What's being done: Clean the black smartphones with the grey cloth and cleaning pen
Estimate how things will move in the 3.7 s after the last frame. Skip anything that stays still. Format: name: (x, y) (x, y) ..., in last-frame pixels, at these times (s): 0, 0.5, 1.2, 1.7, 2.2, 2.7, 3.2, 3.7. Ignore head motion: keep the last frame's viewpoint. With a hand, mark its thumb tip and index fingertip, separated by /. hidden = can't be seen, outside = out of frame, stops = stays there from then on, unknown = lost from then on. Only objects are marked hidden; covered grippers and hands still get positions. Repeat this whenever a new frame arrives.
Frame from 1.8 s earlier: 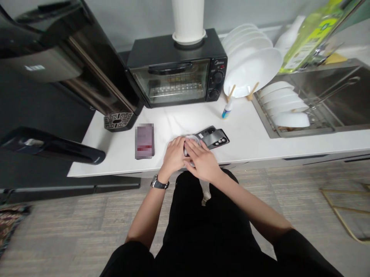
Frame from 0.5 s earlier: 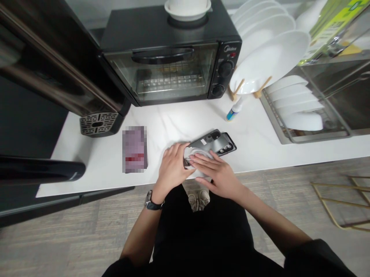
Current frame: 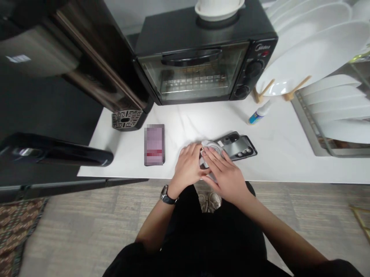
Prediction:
grey cloth: (212, 149) (209, 150) (216, 160) (209, 155) (213, 158) (233, 144) (227, 144) (239, 138)
right hand: (202, 175)/(202, 152) (198, 172)/(201, 150) (213, 175)/(212, 154) (210, 175)/(202, 157) (212, 174)/(205, 157) (220, 164)/(217, 146) (214, 165)/(214, 145) (243, 151)/(234, 138)

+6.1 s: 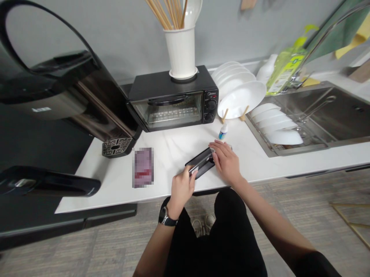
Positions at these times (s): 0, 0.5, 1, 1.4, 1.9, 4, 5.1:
grey cloth: (224, 149) (223, 146) (203, 162) (202, 161) (218, 151) (195, 162) (198, 163)
right hand: (212, 156)/(205, 147) (207, 159)/(204, 149) (189, 186)/(183, 168) (193, 179)/(188, 162) (210, 156)/(207, 147) (183, 186)/(177, 169) (179, 189)/(178, 168)

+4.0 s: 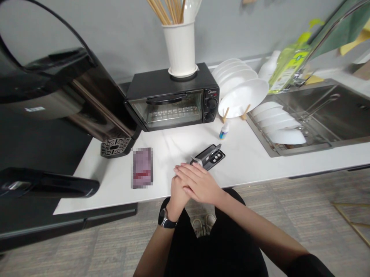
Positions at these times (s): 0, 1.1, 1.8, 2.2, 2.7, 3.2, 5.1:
grey cloth: (195, 163) (199, 164) (198, 163) (214, 146) (196, 159) (193, 154) (191, 155)
right hand: (183, 188)/(177, 170) (178, 191)/(178, 169) (198, 172)/(187, 157) (220, 155)/(205, 147) (191, 164)/(187, 155) (189, 160)/(185, 149) (183, 155)/(186, 151)

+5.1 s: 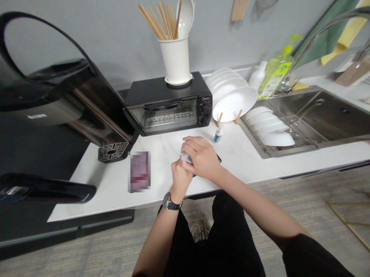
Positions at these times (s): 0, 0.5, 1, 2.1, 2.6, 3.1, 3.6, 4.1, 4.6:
black smartphone with grey back: hidden hidden hidden (190, 149) (191, 147) (198, 146) (197, 150) (198, 149) (199, 148)
right hand: (179, 158)/(182, 154) (178, 157)/(177, 154) (180, 156)/(178, 153) (174, 163)/(170, 166) (174, 160)/(171, 162) (180, 162)/(176, 155) (181, 157)/(181, 151) (180, 156)/(180, 155) (179, 159)/(176, 151)

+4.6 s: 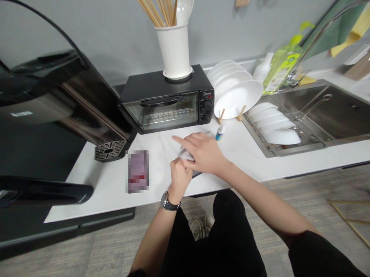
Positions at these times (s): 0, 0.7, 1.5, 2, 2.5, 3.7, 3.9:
grey cloth: (186, 154) (182, 168) (225, 145) (192, 165) (219, 145) (197, 156) (202, 159)
black smartphone with grey back: (199, 146) (194, 145) (204, 158) (206, 152) (204, 159) (209, 154) (210, 155)
left hand: (188, 160)/(191, 165) (189, 154)/(192, 158) (195, 163)/(197, 160) (192, 168)/(195, 172) (195, 168)/(199, 162) (193, 168)/(196, 169) (190, 170)/(194, 173)
right hand: (178, 159)/(175, 150) (172, 169)/(175, 157) (226, 136)/(223, 148) (190, 169)/(185, 155) (206, 153)/(201, 149) (195, 164)/(189, 153) (188, 169)/(182, 161)

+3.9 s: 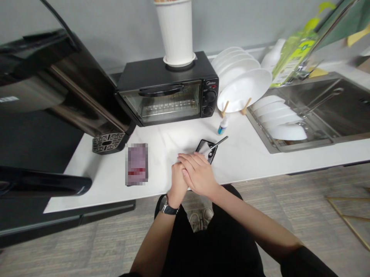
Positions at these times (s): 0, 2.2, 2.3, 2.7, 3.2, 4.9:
grey cloth: (203, 152) hidden hidden (196, 155) hidden (188, 153)
left hand: (191, 163)/(194, 167) (194, 160)/(197, 159) unknown
right hand: (189, 163)/(182, 154) (188, 165)/(192, 153) (182, 181)/(181, 156) (183, 178)/(186, 157) (190, 167)/(190, 152) (183, 160)/(180, 148)

